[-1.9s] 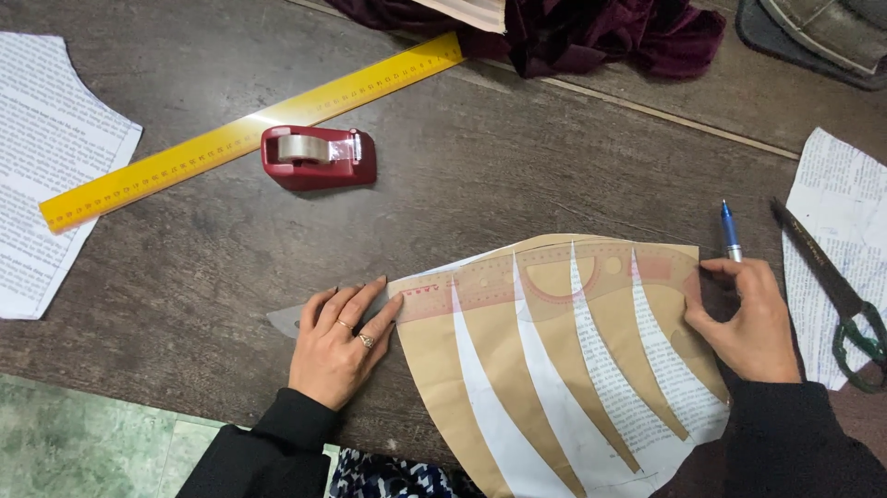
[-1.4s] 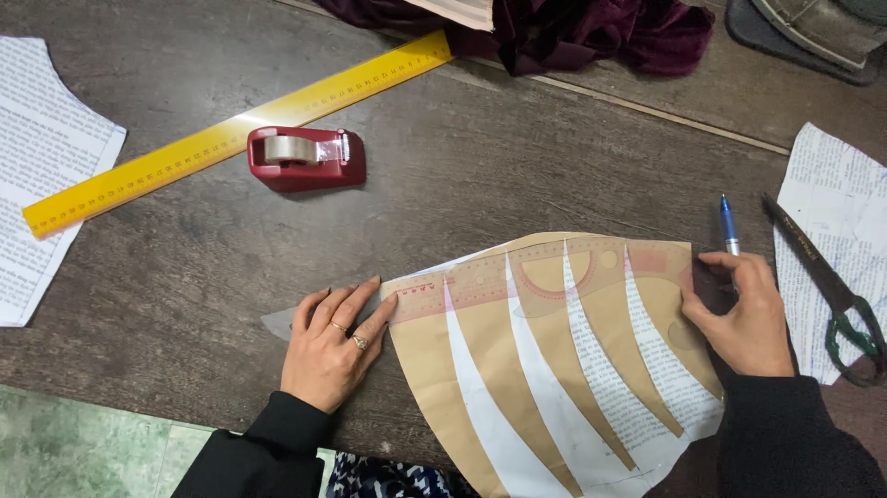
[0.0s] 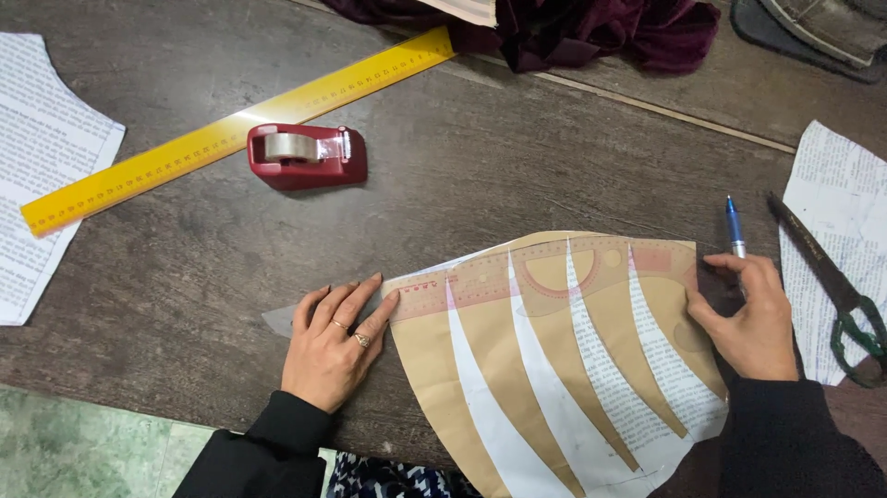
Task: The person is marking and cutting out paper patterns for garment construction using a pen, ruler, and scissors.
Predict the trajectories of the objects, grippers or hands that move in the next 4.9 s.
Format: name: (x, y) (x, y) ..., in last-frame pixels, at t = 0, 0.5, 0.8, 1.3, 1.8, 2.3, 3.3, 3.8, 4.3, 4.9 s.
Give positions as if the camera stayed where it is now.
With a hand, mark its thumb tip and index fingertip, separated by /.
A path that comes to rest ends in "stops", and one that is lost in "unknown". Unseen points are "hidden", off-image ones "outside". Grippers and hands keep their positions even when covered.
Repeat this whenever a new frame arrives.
clear French curve ruler: (491, 277) (490, 277) (492, 276) (446, 250) (428, 186) stops
blue and silver pen: (736, 230) (736, 229) (735, 229) (793, 257) (824, 339) (800, 330) (812, 295) (810, 301) (803, 304) (849, 321)
brown and white slashed paper pattern: (559, 360) (559, 360) (559, 360) (559, 360) (559, 360) (554, 356) (570, 309) (570, 307) (565, 313) (565, 343)
left hand: (383, 322)/(394, 294) (381, 321)/(393, 293) (387, 319)/(387, 290) (353, 272)/(340, 277) (314, 232)/(303, 240) (396, 310)/(373, 290) (425, 310)/(402, 297) (428, 309)/(403, 297) (426, 311)/(404, 297) (348, 254)/(309, 218)
right hand: (696, 295)/(709, 261) (696, 293)/(709, 261) (694, 291)/(708, 262) (746, 290)/(760, 262) (804, 355)/(783, 335) (719, 359)/(756, 337) (761, 319)/(778, 301) (759, 321)/(776, 303) (753, 323)/(771, 304) (790, 331)/(803, 320)

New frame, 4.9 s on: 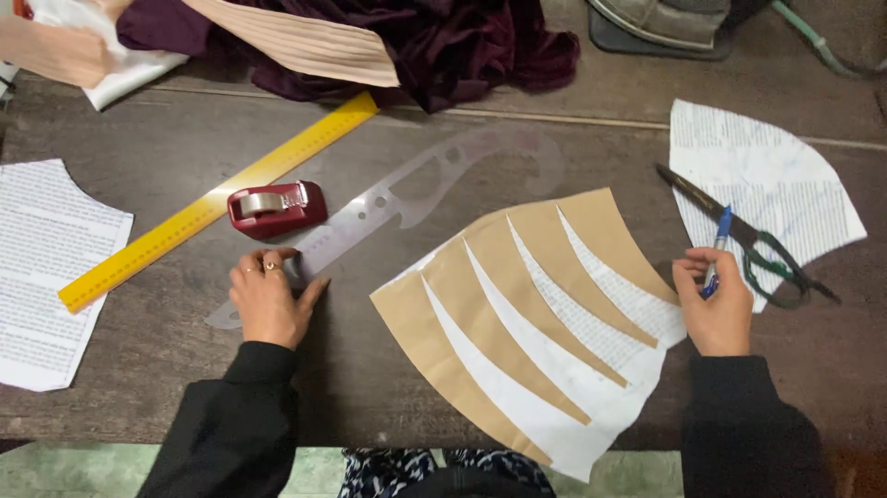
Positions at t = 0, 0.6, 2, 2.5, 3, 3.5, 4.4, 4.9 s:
clear French curve ruler: (381, 210) (400, 227) (417, 291) (416, 292) (416, 290) (419, 289) (428, 285) (441, 276)
blue and silver pen: (718, 249) (643, 167) (553, 213) (548, 220) (548, 219) (548, 219) (561, 217) (547, 216)
left hand: (324, 279)/(288, 256) (319, 285)/(308, 287) (367, 330)/(345, 298) (369, 330)/(345, 296) (369, 328)/(351, 297) (369, 325)/(351, 301) (381, 319)/(366, 297) (380, 321)/(361, 294)
right hand: (680, 267)/(689, 257) (584, 212)/(606, 180) (534, 233)/(531, 218) (533, 234)/(528, 227) (533, 235)/(527, 226) (532, 234)/(527, 227) (544, 231)/(541, 224) (529, 238)/(528, 227)

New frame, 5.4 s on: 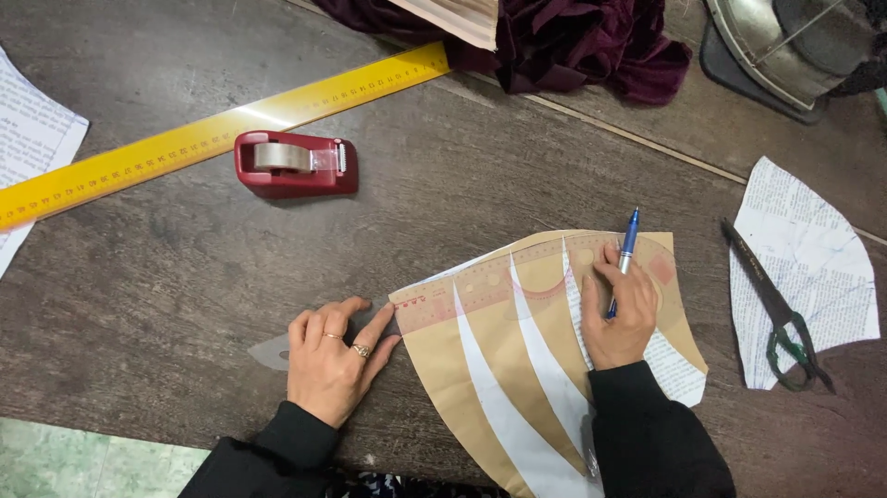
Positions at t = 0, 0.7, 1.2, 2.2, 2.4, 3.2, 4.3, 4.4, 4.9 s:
left hand: (396, 334)/(388, 307) (398, 330)/(390, 305) (396, 331)/(390, 305) (397, 331)/(389, 306) (395, 333)/(388, 307) (395, 333)/(387, 307) (405, 354)/(398, 338) (419, 359)/(410, 355) (440, 340)/(437, 296)

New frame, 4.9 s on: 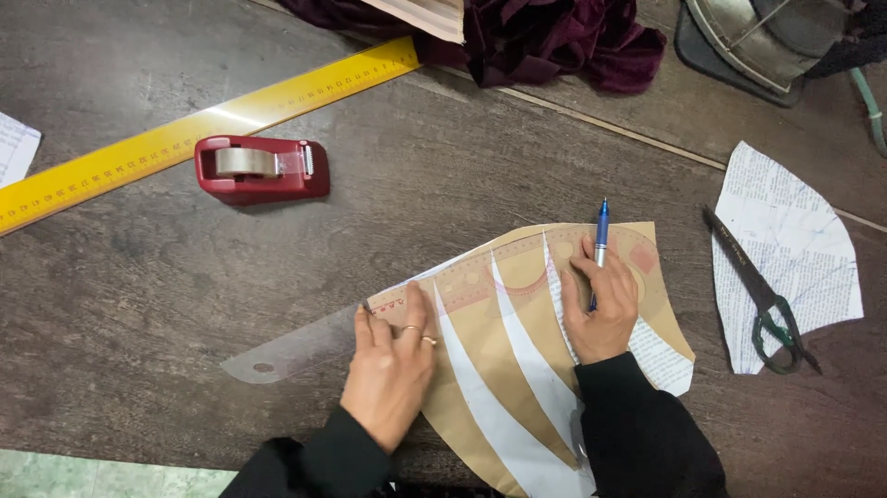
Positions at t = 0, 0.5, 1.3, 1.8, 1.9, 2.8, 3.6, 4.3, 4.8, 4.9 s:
clear French curve ruler: (452, 290) (452, 288) (463, 282) (477, 276) stops
blue and silver pen: (599, 253) (598, 252) (627, 248) (603, 248) stops
left hand: (421, 343)/(417, 299) (374, 343)/(367, 313) (360, 337)/(354, 316) (376, 328)/(373, 304) (377, 327)/(374, 304) (381, 326)/(373, 302) (381, 322)/(378, 303) (380, 324)/(378, 303) (407, 355)/(401, 313) (428, 350)/(411, 304)
right hand: (568, 271)/(574, 262) (568, 273)/(573, 263) (592, 263)/(600, 248) (563, 272)/(577, 252) stops

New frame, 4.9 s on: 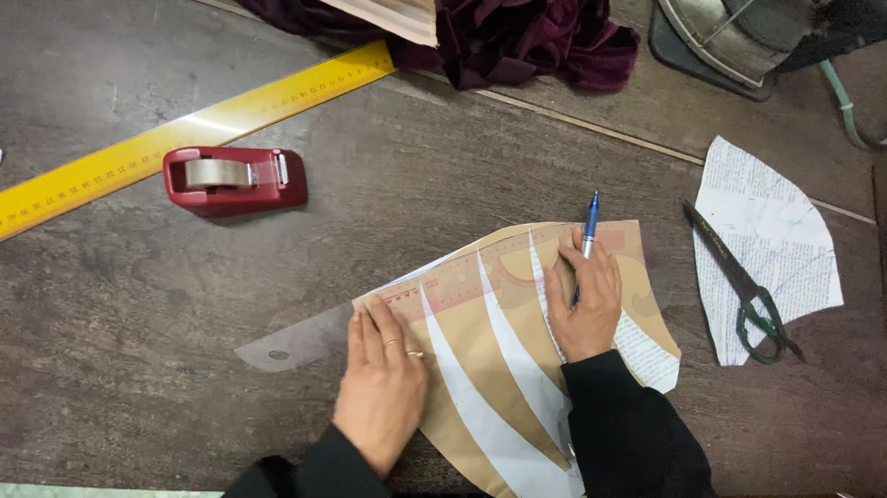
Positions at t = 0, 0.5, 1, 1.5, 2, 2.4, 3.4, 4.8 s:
clear French curve ruler: (460, 278) (460, 279) (460, 277) (458, 285) (455, 281) (455, 280) (461, 283) (316, 239)
blue and silver pen: (586, 246) (586, 246) (649, 241) (451, 258) (476, 233) (528, 221) (619, 142) (551, 112)
brown and white slashed paper pattern: (516, 346) (516, 346) (516, 346) (516, 346) (516, 346) (516, 346) (516, 346) (489, 391)
left hand: (415, 358)/(396, 312) (491, 347)/(473, 268) (468, 315)/(453, 272) (468, 314)/(463, 263) (467, 314)/(465, 263) (464, 316)/(465, 265) (364, 335)/(340, 302) (418, 414)/(451, 368)
right hand: (550, 271)/(560, 252) (549, 272)/(561, 251) (635, 237)/(626, 213) (444, 260)/(432, 255) (465, 228)/(460, 231) (518, 217)/(515, 220) (596, 169)/(600, 142) (730, 347)/(754, 299)

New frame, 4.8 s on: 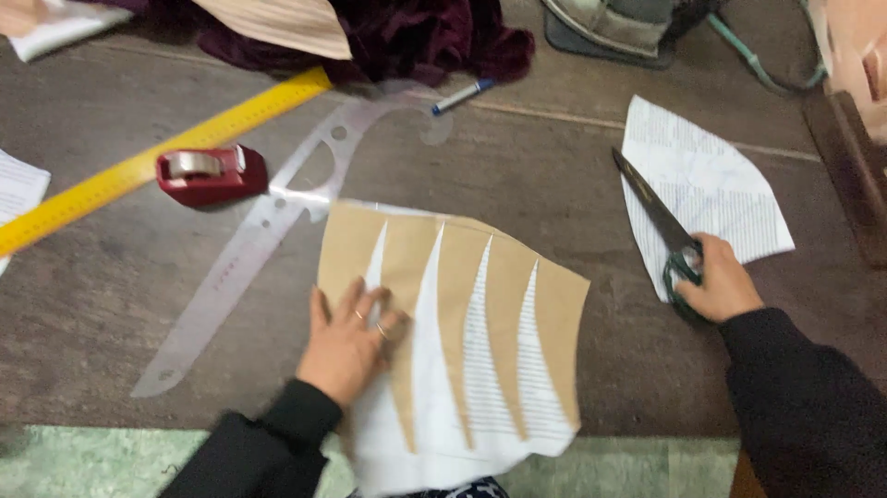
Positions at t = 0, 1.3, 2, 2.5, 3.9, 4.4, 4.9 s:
brown and white slashed paper pattern: (443, 339) (413, 325) (420, 295) (429, 304) stops
green-handled scissors: (675, 235) (669, 349) (642, 355) (621, 339) (610, 333) stops
left hand: (380, 361)/(401, 313) (558, 402)/(594, 359) (559, 401)/(566, 340) (570, 390)/(568, 341) stops
right hand: (680, 285)/(694, 238) (661, 361)/(663, 368) (660, 362)/(627, 369) (626, 346)/(598, 356) (614, 339)/(593, 357) (611, 346)/(593, 358) (611, 353)/(593, 352)

